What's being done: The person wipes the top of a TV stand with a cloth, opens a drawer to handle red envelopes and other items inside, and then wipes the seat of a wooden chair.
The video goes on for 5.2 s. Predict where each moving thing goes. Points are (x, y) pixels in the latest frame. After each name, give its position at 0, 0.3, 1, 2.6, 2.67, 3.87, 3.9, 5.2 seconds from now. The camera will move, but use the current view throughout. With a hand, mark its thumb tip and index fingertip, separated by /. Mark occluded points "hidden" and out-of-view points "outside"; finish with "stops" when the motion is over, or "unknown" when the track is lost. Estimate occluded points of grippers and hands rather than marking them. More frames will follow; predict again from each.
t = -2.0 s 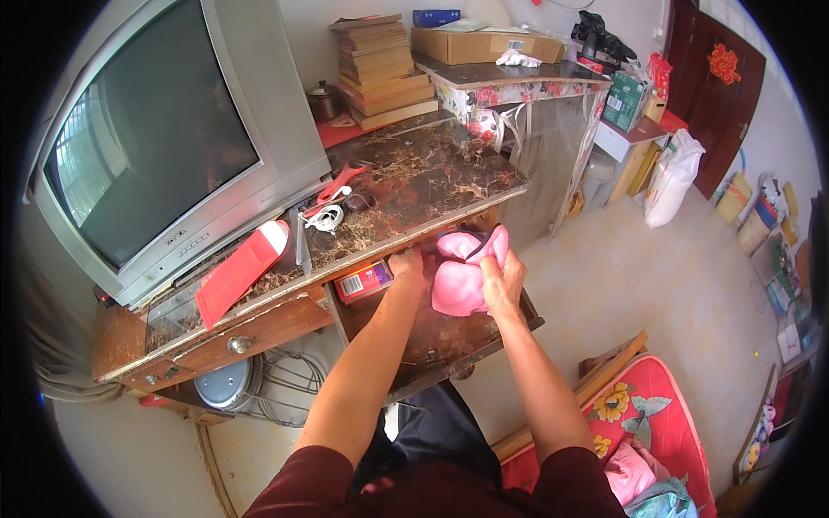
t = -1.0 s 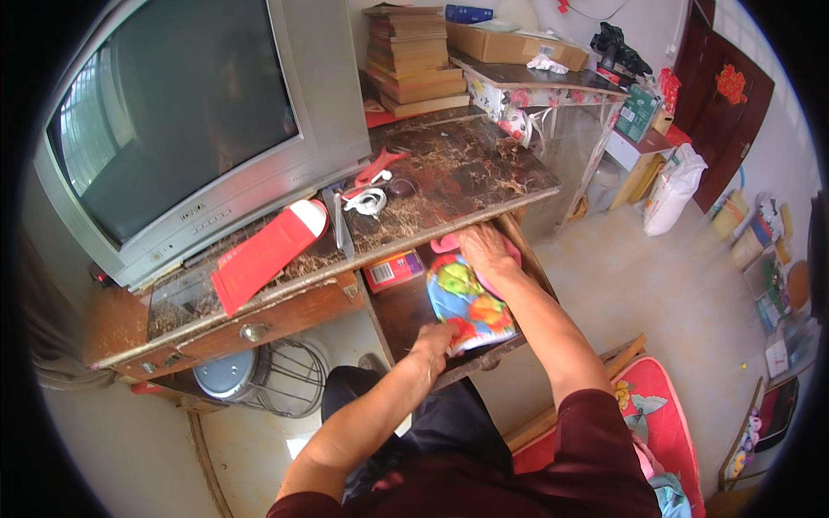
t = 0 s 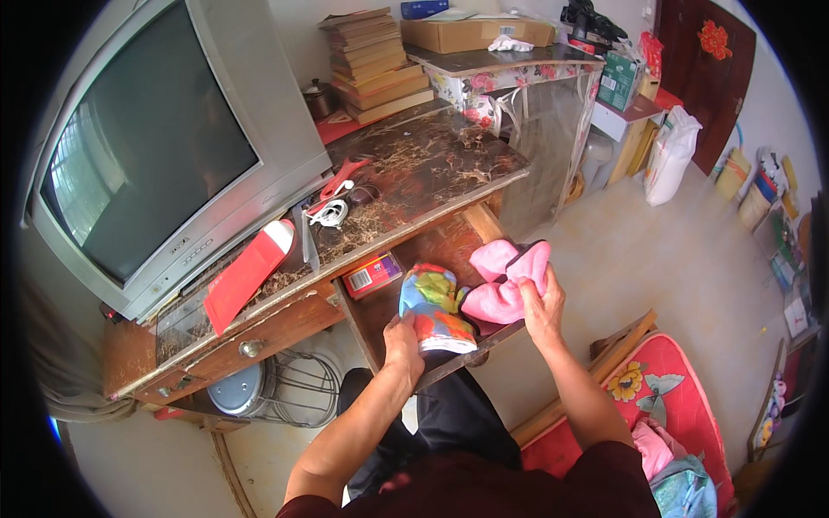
pink cleaning cloth: (506, 280) (505, 281) (501, 286) (420, 302) (427, 300) (429, 348) (422, 350) (540, 260)
colorful plastic packet: (435, 310) (438, 256) (439, 243) stops
left hand: (412, 308)/(421, 307) (416, 243)/(411, 237) (445, 287)/(449, 259) (382, 315)/(374, 284) (382, 315)/(376, 286) (367, 315)/(354, 286) (367, 316)/(354, 287) (476, 353)/(468, 322)
right hand: (523, 278)/(527, 268) (520, 279)/(524, 269) (516, 279)/(522, 265) (434, 308)/(417, 299) (446, 297)/(431, 291) (400, 352)/(415, 352) (401, 354)/(418, 356) (547, 240)/(557, 227)

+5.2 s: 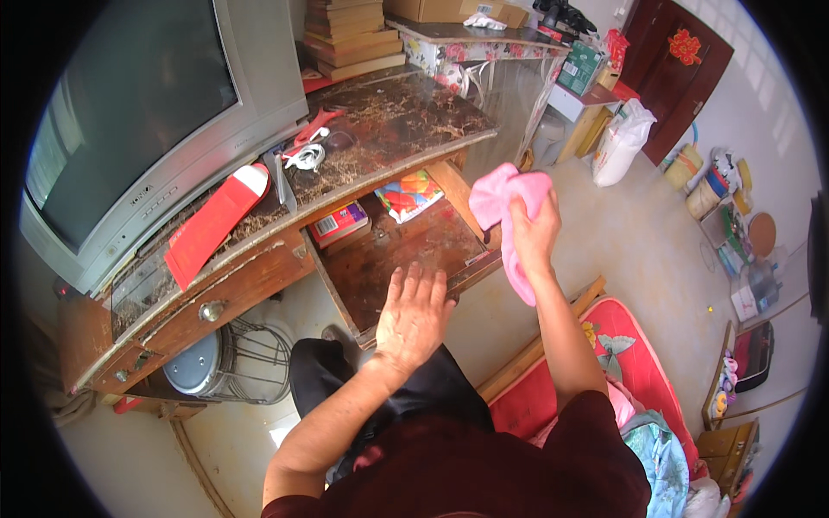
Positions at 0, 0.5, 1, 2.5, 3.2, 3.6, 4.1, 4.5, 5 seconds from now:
pink cleaning cloth: (508, 214) (494, 222) (496, 316) (371, 348) (422, 357) (489, 339) (475, 295) (424, 345) (446, 359)
left hand: (447, 303)/(440, 271) (435, 315)/(439, 286) (462, 329)/(439, 274) (350, 315)/(356, 306) (409, 357)/(425, 340) (497, 363)/(480, 333) (418, 356)/(424, 336) (413, 393)/(419, 381) (390, 396)/(390, 390)
right hand: (515, 196)/(525, 185) (485, 209)/(492, 198) (484, 287)/(484, 277) (408, 295)/(423, 297) (423, 291)/(418, 293) (513, 313)/(498, 308) (501, 266)/(489, 273) (447, 303)/(430, 313) (490, 300)/(479, 302)

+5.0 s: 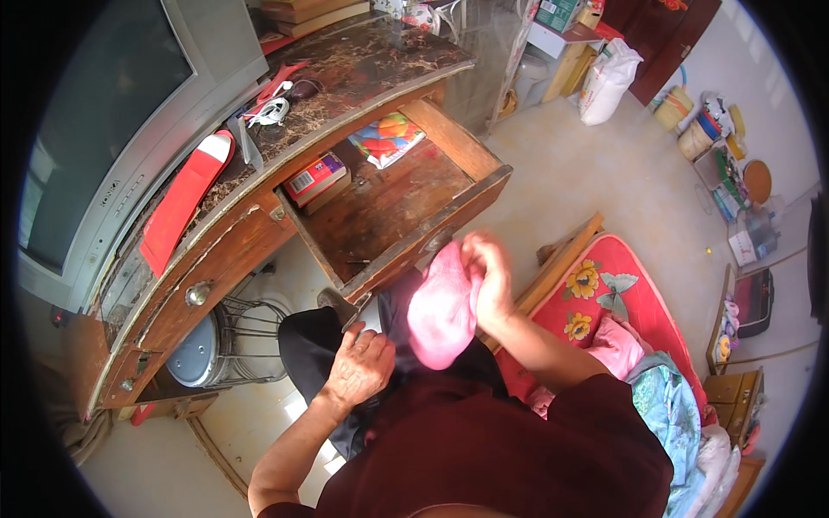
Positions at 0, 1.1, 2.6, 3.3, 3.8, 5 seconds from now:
pink cleaning cloth: (442, 308) (472, 259) (485, 167) (516, 249) (522, 234) (364, 382)
left hand: (389, 355)/(388, 349) (479, 262)/(464, 252) (430, 265)/(417, 236) (426, 268)/(422, 245) (451, 272)/(434, 224) (334, 411)/(319, 418)
right hand: (481, 239)/(470, 243) (510, 239)/(484, 229) (486, 138)/(467, 149) (516, 216)/(507, 229) (539, 206)/(528, 205) (388, 373)/(371, 352)

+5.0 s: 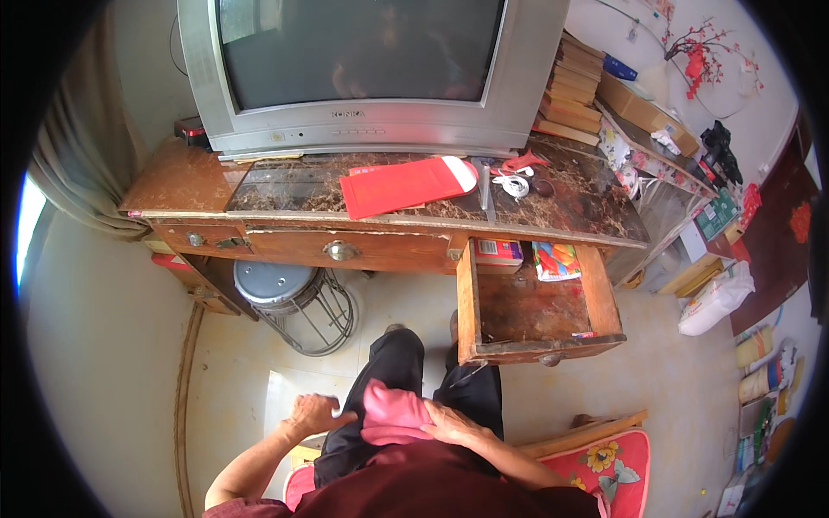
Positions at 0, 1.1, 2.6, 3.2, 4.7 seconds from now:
stack of red envelopes: (407, 185) (391, 170) (531, 310) (539, 318) (520, 309)
left hand: (356, 417)/(334, 410) (373, 221)/(386, 217) (491, 342)/(501, 337) (498, 343)/(513, 314) (515, 353)/(502, 353)
right hand: (419, 423)/(418, 398) (417, 419)/(414, 398) (409, 427)/(405, 408) (422, 423)/(413, 407) (514, 191)/(524, 180)

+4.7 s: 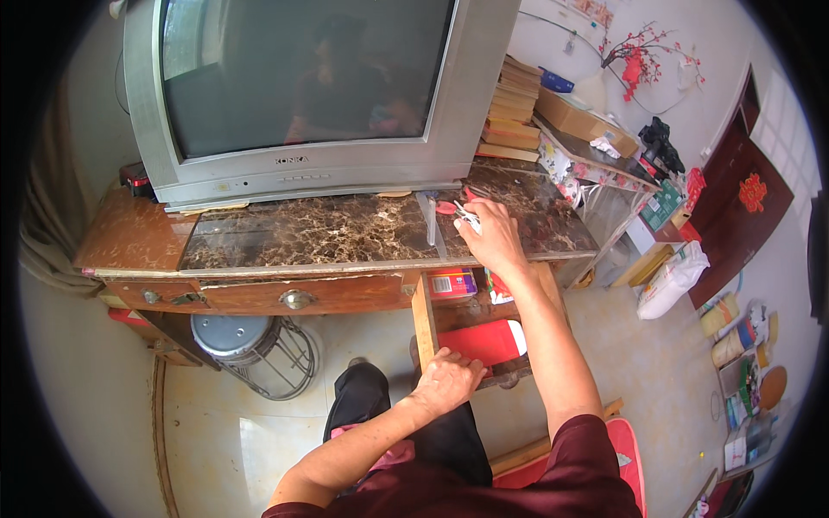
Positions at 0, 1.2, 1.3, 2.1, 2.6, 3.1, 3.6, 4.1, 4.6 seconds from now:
bunch of white earphones, red tool and dark round item: (466, 215) (563, 280) (548, 309) (482, 345) stops
gray pen and clear ruler: (431, 221) (431, 221) (431, 221) (431, 221) (431, 221) (501, 322) (459, 332) stops
small dark clip: hidden hidden hidden (431, 195) (431, 195) (431, 195) (431, 195) (434, 196) (494, 320)
right hand: (461, 220)/(470, 207) (549, 281)/(564, 272) (552, 310)/(559, 299) (485, 333)/(484, 322) (430, 264)/(431, 234) (525, 321)/(522, 314) (501, 285)/(500, 274) (435, 200)/(435, 192) (493, 321)/(493, 313)

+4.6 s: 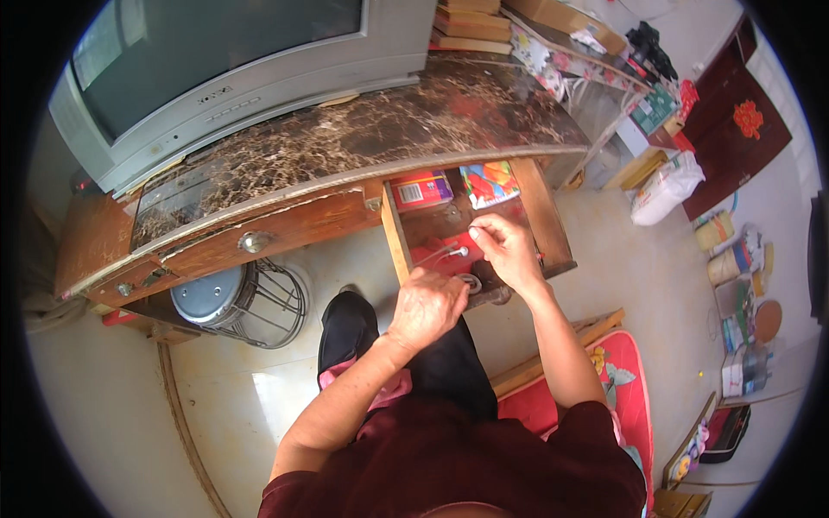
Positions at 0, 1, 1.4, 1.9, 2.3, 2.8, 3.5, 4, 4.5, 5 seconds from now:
pink cleaning cloth: (373, 382) (373, 382) (373, 382) (373, 382) (373, 382) (373, 382) (385, 301) (443, 223) (503, 181) (495, 191)
wooden drawer: (473, 233) (478, 233) (476, 226) (463, 192) (465, 191) (464, 183) stops
left hand: (466, 290)/(455, 294) (418, 318)/(398, 293) (419, 298)/(418, 293) (392, 208)/(415, 240) (388, 202)/(409, 218) (396, 272)/(400, 280) (364, 303)/(360, 287) (417, 214)/(405, 195) (417, 219)/(411, 196) (415, 227)/(409, 197)
right hand: (474, 232)/(473, 222) (505, 295)/(479, 300) (502, 277)/(483, 290) (467, 197)/(451, 213) (466, 192)/(448, 206) (447, 213)/(437, 228) (391, 307)/(392, 268) (445, 217)/(461, 198) (506, 181)/(515, 173) (508, 185)/(522, 168)

